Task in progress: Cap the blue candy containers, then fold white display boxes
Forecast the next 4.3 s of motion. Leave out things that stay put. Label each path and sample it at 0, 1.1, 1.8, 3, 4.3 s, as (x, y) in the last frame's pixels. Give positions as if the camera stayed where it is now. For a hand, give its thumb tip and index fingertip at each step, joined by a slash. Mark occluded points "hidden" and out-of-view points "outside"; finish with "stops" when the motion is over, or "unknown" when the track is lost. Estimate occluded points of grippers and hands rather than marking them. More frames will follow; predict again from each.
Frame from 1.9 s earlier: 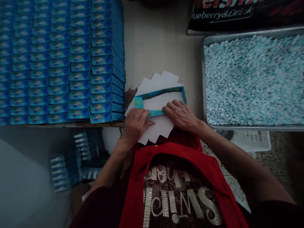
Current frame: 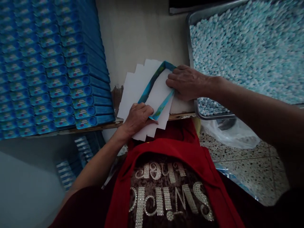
white and teal cardboard display box: (140, 94) (140, 94) (140, 94) (140, 94) (150, 104)
left hand: (158, 120)/(151, 115) (152, 120)/(149, 114) (153, 120)/(151, 117) (150, 117)/(148, 120) (151, 84)/(155, 61)
right hand: (175, 89)/(173, 85) (153, 118)/(154, 116) (153, 117)/(155, 113) (148, 94)/(151, 97) (160, 14)/(163, 15)

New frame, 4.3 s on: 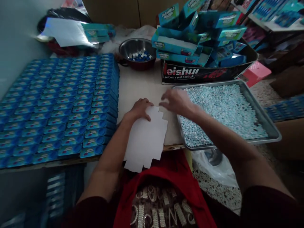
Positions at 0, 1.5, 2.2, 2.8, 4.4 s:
white and teal cardboard display box: (146, 137) (154, 142) (154, 140) (151, 142) (157, 134)
left hand: (149, 121)/(153, 107) (149, 114)/(147, 114) (146, 113)/(146, 117) (144, 116)/(146, 120) (143, 120)/(140, 112)
right hand: (160, 94)/(160, 92) (158, 118)/(156, 118) (162, 122)/(156, 113) (148, 117)/(151, 120) (150, 109)/(153, 110)

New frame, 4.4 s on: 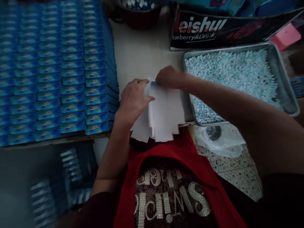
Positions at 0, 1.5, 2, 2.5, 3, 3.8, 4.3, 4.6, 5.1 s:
white and teal cardboard display box: (165, 111) (169, 119) (172, 120) (167, 118) (169, 122) (167, 119) (162, 121) (159, 121) (163, 108)
left hand: (150, 95)/(146, 84) (153, 115)/(156, 102) unknown
right hand: (155, 83)/(159, 84) (179, 113)/(171, 95) (182, 109)/(175, 99) (174, 108)/(169, 98) (176, 108)/(169, 103) (170, 109)/(168, 94) (149, 103)/(151, 102) (149, 106)/(151, 107) (147, 97)/(145, 88)

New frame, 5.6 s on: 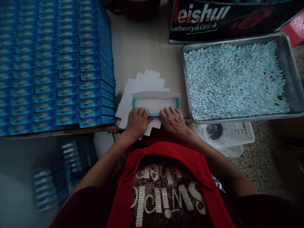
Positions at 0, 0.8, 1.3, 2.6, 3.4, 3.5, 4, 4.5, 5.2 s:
white and teal cardboard display box: (156, 104) (156, 105) (151, 107) outside outside outside outside hidden hidden
white and teal cardboard display box: (140, 90) (140, 90) (140, 90) (147, 112) (159, 109) (160, 117) (158, 124) (154, 120) (161, 111)
left hand: (153, 118)/(148, 114) (153, 95)/(156, 94) (150, 113)/(146, 111) (152, 91)/(154, 73) (142, 71)/(132, 56) (143, 92)/(141, 86) (137, 90)/(144, 92) unknown
right hand: (161, 116)/(161, 116) (171, 107)/(163, 110) (160, 119)/(156, 113) outside (185, 88)/(184, 80) (179, 97)/(177, 86) (167, 98)/(164, 100) (163, 91)/(161, 92) (170, 83)/(163, 73)

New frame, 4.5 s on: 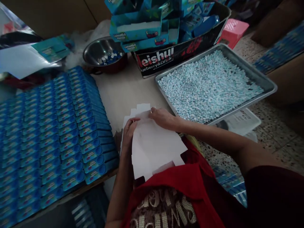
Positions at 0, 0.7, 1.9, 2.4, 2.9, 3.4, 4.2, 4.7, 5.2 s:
white and teal cardboard display box: (156, 144) (157, 134) (161, 139) (160, 139) (164, 137) (144, 128) (141, 134) (156, 146) (154, 144)
right hand: (153, 116)/(151, 117) (156, 108)/(147, 103) (153, 117)/(151, 114) (153, 118)/(150, 118) (144, 118)/(145, 120) (167, 105)/(166, 103) (143, 117)/(140, 115) (162, 126)/(154, 121) unknown

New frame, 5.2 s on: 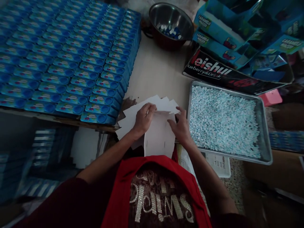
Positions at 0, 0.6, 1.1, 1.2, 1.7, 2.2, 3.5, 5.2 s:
left hand: (154, 107)/(153, 110) (157, 107)/(157, 115) (155, 115)/(158, 115) (156, 113)/(158, 113) (155, 110)/(155, 107) (153, 135)/(151, 133) (146, 122)/(150, 113) (145, 116)/(146, 107)

